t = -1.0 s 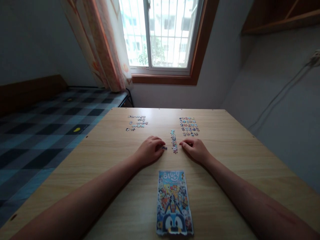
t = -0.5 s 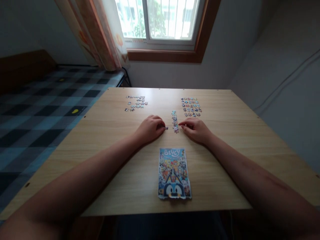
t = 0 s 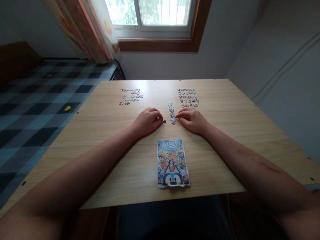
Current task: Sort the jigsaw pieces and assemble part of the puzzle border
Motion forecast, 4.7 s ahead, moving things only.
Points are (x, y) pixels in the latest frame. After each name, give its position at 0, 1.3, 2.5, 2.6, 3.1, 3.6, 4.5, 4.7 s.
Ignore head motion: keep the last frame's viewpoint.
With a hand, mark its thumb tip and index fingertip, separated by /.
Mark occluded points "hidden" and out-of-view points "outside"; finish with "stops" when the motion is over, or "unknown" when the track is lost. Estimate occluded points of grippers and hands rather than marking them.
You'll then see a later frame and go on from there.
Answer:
dark purple jigsaw piece: (165, 121) (173, 124) (171, 126) stops
left hand: (161, 121)/(162, 122) (173, 125)/(173, 125) (169, 126)/(166, 113) (168, 126)/(166, 112) (169, 125)/(166, 112) stops
right hand: (180, 118)/(175, 120) (175, 120)/(172, 120) (173, 123)/(171, 113) (173, 126)/(170, 112) (174, 125)/(170, 111) (181, 118)/(172, 115) (181, 121)/(172, 121) (181, 121)/(172, 121)

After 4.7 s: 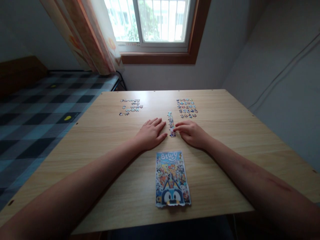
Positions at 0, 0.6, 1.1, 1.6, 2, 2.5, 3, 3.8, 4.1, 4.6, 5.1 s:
light blue jigsaw edge piece: (129, 111) (129, 111) hidden hidden hidden hidden hidden (125, 114) (150, 122) (160, 116) (160, 115)
left hand: (167, 134)/(166, 123) (165, 135)/(164, 124) (161, 133)/(158, 121) (141, 122)/(135, 111) (132, 123)/(126, 116) (126, 119)/(118, 114) (125, 118)/(120, 114) (131, 119)/(128, 119) (148, 124)/(148, 126) (157, 117)/(159, 116) (159, 116)/(161, 115)
right hand: (181, 131)/(172, 132) (180, 132)/(171, 132) (179, 133)/(171, 133) (179, 133)/(171, 133) (179, 133)/(171, 133) (179, 133)/(171, 134) (179, 133)/(172, 135) (179, 131)/(172, 131) (182, 127)/(175, 124) (175, 119)/(169, 114) (174, 118)/(167, 114)

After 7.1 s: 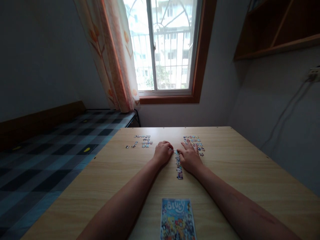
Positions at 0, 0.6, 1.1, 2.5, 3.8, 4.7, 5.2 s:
light blue jigsaw edge piece: (143, 147) (143, 147) (143, 147) (143, 147) (144, 148) (169, 151) (170, 152)
left hand: (172, 150)/(173, 150) (174, 150)/(175, 150) (171, 147)/(173, 147) (171, 146)/(171, 147) (146, 156)/(145, 150) (167, 151)/(169, 151) (166, 151)/(168, 151)

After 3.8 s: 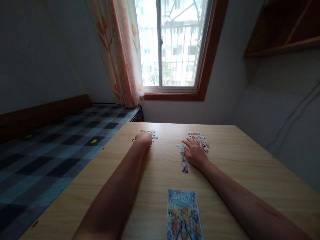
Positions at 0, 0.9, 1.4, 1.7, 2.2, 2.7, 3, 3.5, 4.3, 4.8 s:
light blue jigsaw edge piece: (150, 141) (173, 145) stops
left hand: (151, 149)/(150, 143) (172, 146)/(174, 146) (171, 145)/(173, 146) (171, 149)/(172, 148) (172, 149)/(172, 148) (174, 146)/(175, 145) (174, 145)/(175, 144) (174, 143)/(175, 144) (170, 142)/(175, 143) (170, 142)/(176, 143)

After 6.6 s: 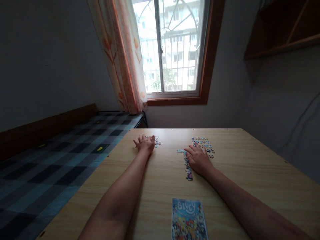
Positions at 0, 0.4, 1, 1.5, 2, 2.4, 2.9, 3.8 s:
pale blue jigsaw edge piece: hidden hidden hidden (154, 133) (174, 150) stops
left hand: (153, 136)/(152, 138) (154, 137)/(152, 138) (154, 132)/(150, 134) (163, 131)/(160, 133) (173, 150)/(173, 151) (173, 150)/(174, 152) (173, 149)/(174, 150) (174, 150)/(177, 150)

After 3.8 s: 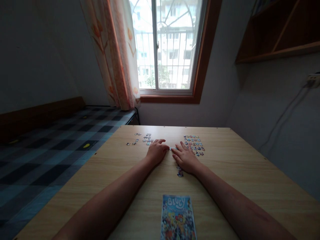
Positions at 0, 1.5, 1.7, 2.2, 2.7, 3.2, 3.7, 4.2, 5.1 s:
blue patterned jigsaw piece: hidden (153, 146) (156, 148) (160, 149) (163, 147) stops
left hand: (166, 148)/(169, 148) (150, 148)/(153, 149) (154, 149)/(156, 150) (159, 149)/(159, 150) (163, 148)/(163, 147) (164, 147)/(164, 147) (165, 147)/(164, 147) (164, 147)/(165, 147) (164, 147)/(167, 147)
right hand: (173, 155)/(171, 150) (183, 146)/(177, 144) (186, 144)/(180, 142) (183, 146)/(178, 145) (179, 148)/(175, 148) (178, 148)/(174, 149) (179, 148)/(175, 149) (177, 150)/(173, 148) (181, 148)/(178, 146)

